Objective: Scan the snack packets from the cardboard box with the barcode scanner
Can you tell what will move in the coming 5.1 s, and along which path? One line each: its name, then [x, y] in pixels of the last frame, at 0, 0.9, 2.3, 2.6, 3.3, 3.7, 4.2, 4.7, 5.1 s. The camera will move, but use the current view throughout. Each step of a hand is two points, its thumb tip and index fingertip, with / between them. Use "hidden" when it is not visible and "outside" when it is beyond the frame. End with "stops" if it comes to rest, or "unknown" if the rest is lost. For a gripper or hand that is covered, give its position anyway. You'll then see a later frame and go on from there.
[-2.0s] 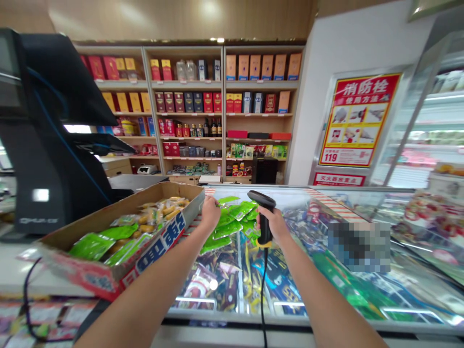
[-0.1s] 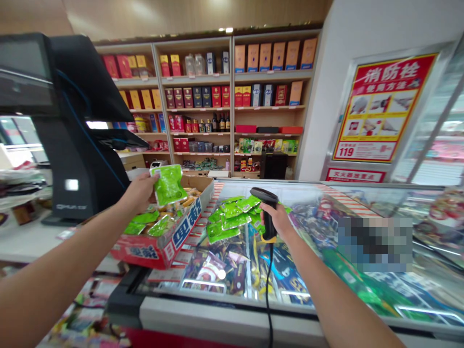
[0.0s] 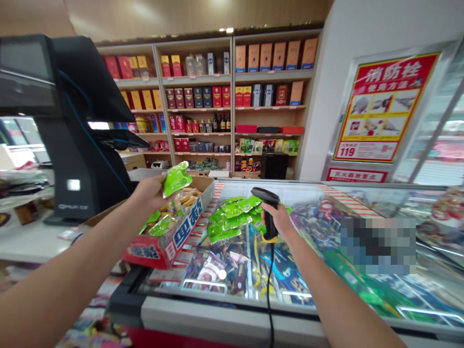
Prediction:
black barcode scanner: [268, 209] [264, 214] [273, 206] [273, 206] [268, 209] [267, 210] [268, 210] [259, 220] [258, 219]
green snack packet: [176, 180] [231, 208] hidden hidden hidden hidden hidden hidden hidden
green snack packet: [162, 225] [162, 225] [162, 225] [162, 225] [162, 225] [170, 207] [211, 200] [216, 214] [214, 214]
left hand: [168, 175]/[174, 173] [229, 206]/[226, 201] unknown
right hand: [260, 205]/[262, 211] [254, 215]/[260, 222] [265, 200]/[267, 211] [264, 201]/[267, 210] [259, 205]/[263, 216] [258, 206]/[262, 216] [259, 206]/[262, 217] [250, 223]/[251, 226] [250, 222]/[252, 226]

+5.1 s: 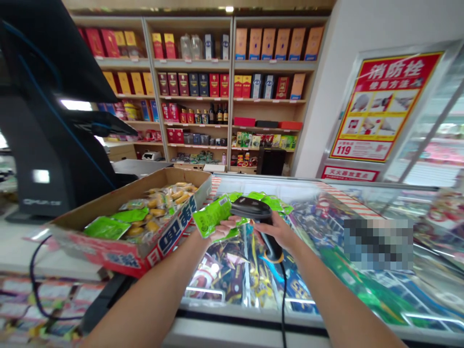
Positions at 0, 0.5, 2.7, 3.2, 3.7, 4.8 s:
black barcode scanner: [262, 221] [263, 222] [275, 206] [274, 206] [273, 206] [258, 225]
green snack packet: [107, 228] [107, 228] [107, 228] [132, 212] [206, 175] hidden
right hand: [253, 225]/[253, 229] [253, 225]/[254, 230] [266, 201]/[266, 211] [265, 202]/[266, 212] [264, 201]/[266, 212] [248, 231]/[256, 239]

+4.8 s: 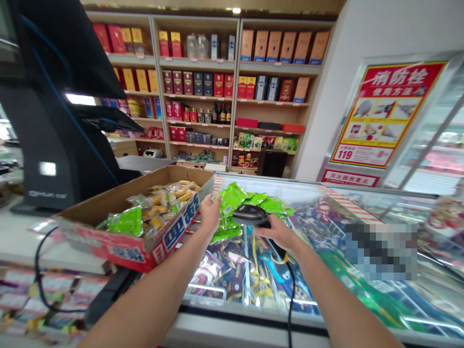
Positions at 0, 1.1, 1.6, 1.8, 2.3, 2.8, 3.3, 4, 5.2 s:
black barcode scanner: [262, 225] [274, 211] [273, 211] [272, 211] [272, 212] [273, 212] [260, 221] [264, 218] [265, 216]
green snack packet: [126, 221] [126, 221] [126, 221] [130, 226] [179, 172] [232, 201] [232, 194] [228, 194] [229, 220]
right hand: [252, 231]/[259, 238] [265, 205]/[267, 217] [263, 206]/[266, 219] [262, 207]/[266, 220] [262, 207]/[266, 220] [262, 207]/[266, 219] [250, 223]/[256, 233] [253, 217]/[258, 229] [256, 214]/[260, 226]

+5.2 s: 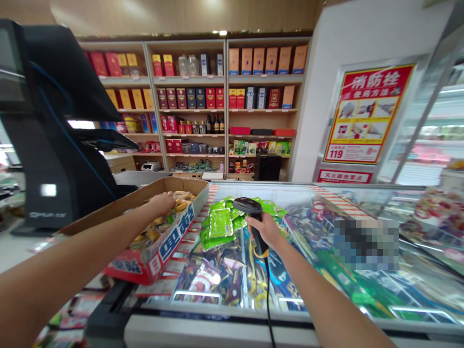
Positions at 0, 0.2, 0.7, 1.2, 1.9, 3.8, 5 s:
black barcode scanner: [254, 219] [255, 220] [256, 219] [253, 224] [249, 225] [265, 212] [251, 226]
clear-wrapped yellow snack: hidden [175, 201] [208, 189] [216, 208] [217, 207] [246, 238] [246, 238]
clear-wrapped yellow snack: hidden hidden hidden hidden hidden [183, 181] [218, 208]
left hand: [170, 209]/[172, 211] [171, 205]/[169, 207] [214, 188]/[210, 190] [216, 205]/[214, 204] [218, 206]/[217, 203] [190, 183]/[187, 182] [221, 206]/[217, 202]
right hand: [245, 218]/[250, 230] [246, 217]/[251, 229] [246, 215]/[251, 227] [243, 226]/[249, 236] [241, 229]/[250, 241] [257, 206]/[258, 214] [242, 228]/[251, 239]

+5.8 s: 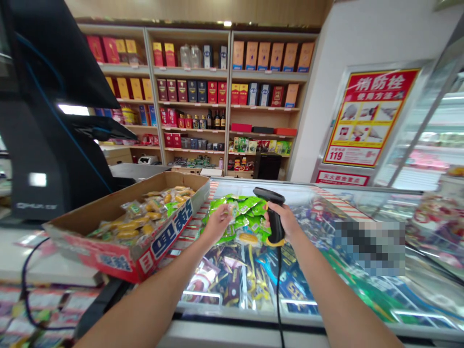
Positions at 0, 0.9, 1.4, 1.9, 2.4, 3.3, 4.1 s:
black barcode scanner: [273, 211] [275, 208] [274, 209] [272, 210] [267, 217] [255, 226] [262, 218]
clear-wrapped yellow snack: [230, 210] [244, 229] stops
clear-wrapped yellow snack: hidden hidden [190, 192] [197, 170] [224, 207] [220, 206] [224, 207]
right hand: [266, 203]/[265, 208] [269, 199]/[267, 205] [267, 201]/[267, 206] [266, 201]/[265, 207] [258, 210]/[257, 215] [245, 229]/[255, 239] [252, 216]/[255, 223]

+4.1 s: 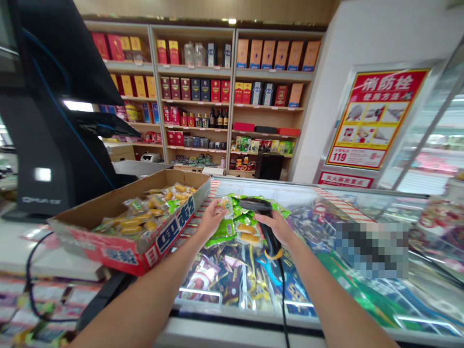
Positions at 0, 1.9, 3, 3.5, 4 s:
clear-wrapped yellow snack: [225, 206] [246, 222] stops
clear-wrapped yellow snack: hidden hidden [188, 185] [221, 202] [228, 204]
right hand: [254, 216]/[257, 223] [262, 206]/[261, 213] [259, 207]/[260, 214] [256, 212]/[256, 219] [252, 216]/[252, 223]

